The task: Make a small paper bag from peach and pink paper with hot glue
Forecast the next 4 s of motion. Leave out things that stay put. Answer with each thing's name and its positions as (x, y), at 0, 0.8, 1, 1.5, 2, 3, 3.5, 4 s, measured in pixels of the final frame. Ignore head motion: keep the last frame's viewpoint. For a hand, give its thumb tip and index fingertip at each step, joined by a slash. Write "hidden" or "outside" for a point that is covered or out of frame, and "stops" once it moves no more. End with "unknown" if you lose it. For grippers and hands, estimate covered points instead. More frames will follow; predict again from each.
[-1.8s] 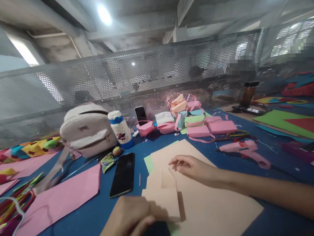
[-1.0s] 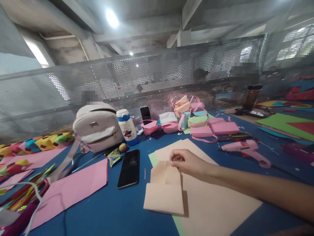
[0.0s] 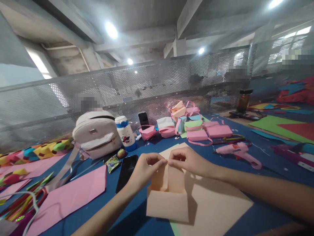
folded peach paper bag: (168, 191) (175, 182) (173, 179) (166, 169) (166, 168) (167, 169) (166, 169) (162, 166)
left hand: (169, 160)/(166, 169) (176, 200)/(181, 195) (162, 195)/(166, 191) (164, 188)/(169, 182) (165, 189)/(169, 181) (172, 188)/(174, 182) (171, 195)/(173, 184) (174, 198)/(175, 178)
right hand: (167, 162)/(173, 169) (184, 173)/(177, 167) (183, 180)/(177, 181) (179, 186)/(168, 176) (175, 192)/(166, 172) (174, 169)/(168, 169) (174, 164)/(174, 166) unknown

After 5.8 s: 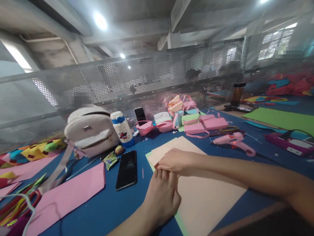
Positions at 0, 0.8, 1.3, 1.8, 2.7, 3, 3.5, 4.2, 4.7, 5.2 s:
folded peach paper bag: (158, 160) (165, 163) (167, 161) (165, 155) (167, 163) (172, 168) (170, 161) (168, 158) (163, 176) (165, 152)
left hand: (173, 190)/(177, 173) (171, 185)/(172, 178) (175, 186)/(174, 177) (157, 166)/(161, 168) (157, 154)/(160, 155) (162, 148)/(164, 159) (162, 158)/(162, 162) (156, 140)/(168, 138) (160, 175)/(160, 166) (166, 163)/(164, 159)
right hand: (160, 167)/(162, 171) (171, 164)/(172, 168) (173, 164)/(175, 169) (177, 157)/(174, 160) (166, 149)/(167, 152) (163, 145)/(163, 149) (168, 140)/(166, 140) (165, 150)/(160, 140) (162, 160)/(161, 162) unknown

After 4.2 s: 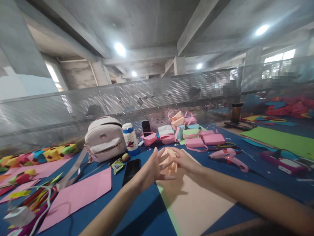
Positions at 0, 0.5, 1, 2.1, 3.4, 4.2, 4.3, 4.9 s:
folded peach paper bag: (168, 164) (164, 180) (166, 160) (168, 161) (178, 182) (169, 156) (169, 154) (169, 152)
left hand: (160, 147)/(169, 147) (161, 179)/(162, 173) (166, 169)/(165, 165) (160, 164)/(163, 166) (169, 181)/(172, 176) (162, 157)/(163, 163) (162, 155)/(163, 161) (166, 159)/(171, 155)
right hand: (166, 158)/(163, 149) (163, 165)/(163, 167) unknown

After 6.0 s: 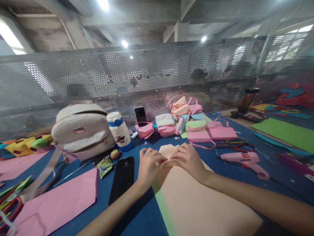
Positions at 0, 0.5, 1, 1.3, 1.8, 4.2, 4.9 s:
folded peach paper bag: (168, 155) (167, 154) (167, 155) (167, 156) (168, 157) (162, 161) (166, 159)
left hand: (169, 159)/(167, 162) (164, 159)/(164, 162) (161, 160)/(163, 163) (164, 161)/(165, 164) (165, 160)/(164, 166) (148, 157)/(145, 150) (152, 165)/(148, 150)
right hand: (170, 159)/(170, 160) (169, 158)/(170, 160) (171, 158)/(171, 160) (170, 159)/(170, 161) (170, 160)/(171, 162) (177, 176)/(178, 145) (170, 177)/(172, 143)

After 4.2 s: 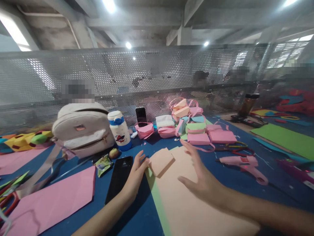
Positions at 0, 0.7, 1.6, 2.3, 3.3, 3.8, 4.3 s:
folded peach paper bag: (161, 162) (165, 160) (169, 185) (169, 200) (172, 201) (172, 199) (166, 172)
left hand: (147, 157)/(144, 151) (151, 165)/(148, 151) (159, 173)/(159, 177) (160, 186)/(164, 189) (152, 193)/(155, 193) (159, 179)/(161, 183) (157, 192)/(170, 182)
right hand: (175, 177)/(178, 147) (169, 179)/(172, 145) (169, 170)/(174, 172) (169, 183)/(168, 186) (185, 186)/(186, 190) (176, 178)/(178, 181) (177, 161)/(165, 163)

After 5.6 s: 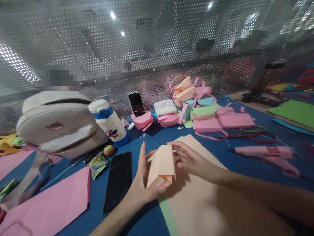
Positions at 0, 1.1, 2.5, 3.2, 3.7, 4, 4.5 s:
folded peach paper bag: (162, 168) (166, 176) (166, 174) (167, 164) (162, 162) (164, 163) (166, 163)
left hand: (162, 186)/(143, 143) (172, 187)/(164, 151) (159, 180)/(164, 156) (159, 179)/(170, 162) (158, 173)/(145, 150) (160, 175)/(160, 154) (154, 168)/(161, 156)
right hand: (178, 166)/(169, 145) (173, 190)/(165, 166) (174, 184)/(163, 166) (174, 159)/(166, 147) (175, 166)/(171, 146) (177, 163)/(172, 145) (178, 157)/(173, 160)

